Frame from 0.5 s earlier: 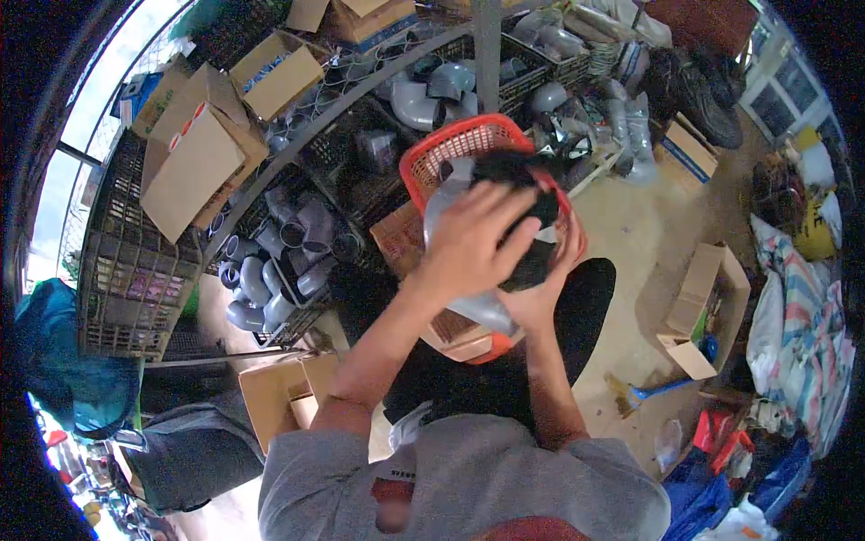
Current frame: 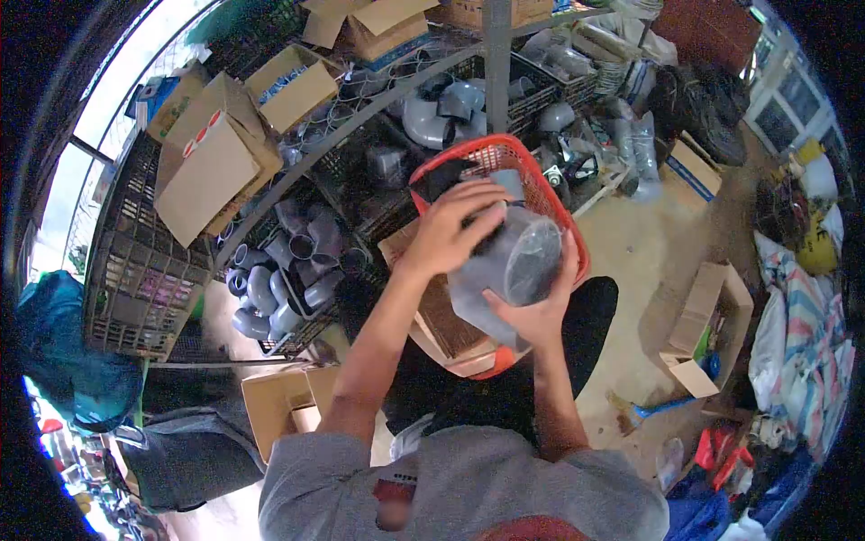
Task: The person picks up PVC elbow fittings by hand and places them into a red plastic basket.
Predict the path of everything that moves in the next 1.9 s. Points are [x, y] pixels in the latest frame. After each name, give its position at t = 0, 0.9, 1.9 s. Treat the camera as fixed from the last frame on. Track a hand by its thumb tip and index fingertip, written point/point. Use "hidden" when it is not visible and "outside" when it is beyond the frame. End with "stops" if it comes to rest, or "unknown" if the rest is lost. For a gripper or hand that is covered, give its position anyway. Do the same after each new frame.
large gray PVC fitting in clear plastic wrap: [506, 273] [530, 251] [560, 252]
black cloth: [476, 227] [484, 253] [487, 279]
left hand: [501, 228]/[509, 200] [481, 237]/[478, 215] [488, 308]/[501, 269]
right hand: [490, 294]/[569, 233] [543, 253]/[613, 238] [622, 262]/[587, 222]

